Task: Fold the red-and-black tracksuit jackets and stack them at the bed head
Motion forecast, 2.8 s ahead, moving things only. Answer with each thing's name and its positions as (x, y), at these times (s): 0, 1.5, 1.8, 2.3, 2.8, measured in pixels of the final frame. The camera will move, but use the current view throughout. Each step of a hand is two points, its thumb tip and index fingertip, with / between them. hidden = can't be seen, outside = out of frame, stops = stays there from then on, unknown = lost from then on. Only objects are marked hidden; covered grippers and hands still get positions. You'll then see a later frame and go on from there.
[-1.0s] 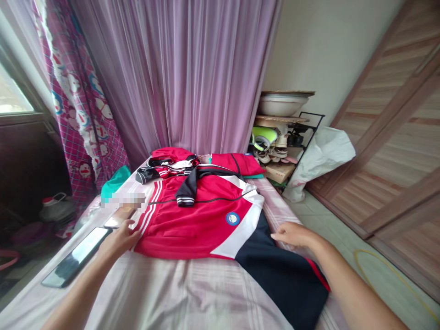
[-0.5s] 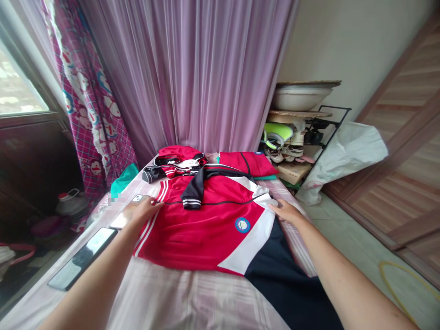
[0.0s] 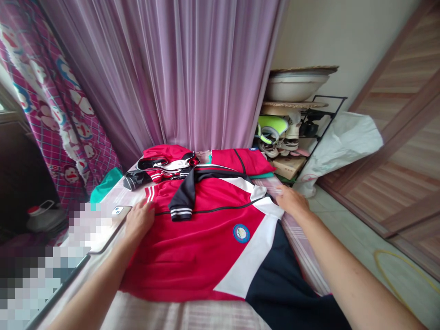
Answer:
red, white and black tracksuit jacket with blue badge: (205, 237) (206, 239) (206, 234) (204, 227) (205, 236)
left hand: (152, 209)/(154, 204) (161, 208)/(163, 204) (163, 208)/(163, 203) (162, 207)/(159, 199) (155, 261)/(161, 244)
right hand: (273, 193)/(270, 187) (252, 188)/(256, 193) (258, 187)/(261, 186) (284, 222)/(287, 229) (303, 290)/(317, 287)

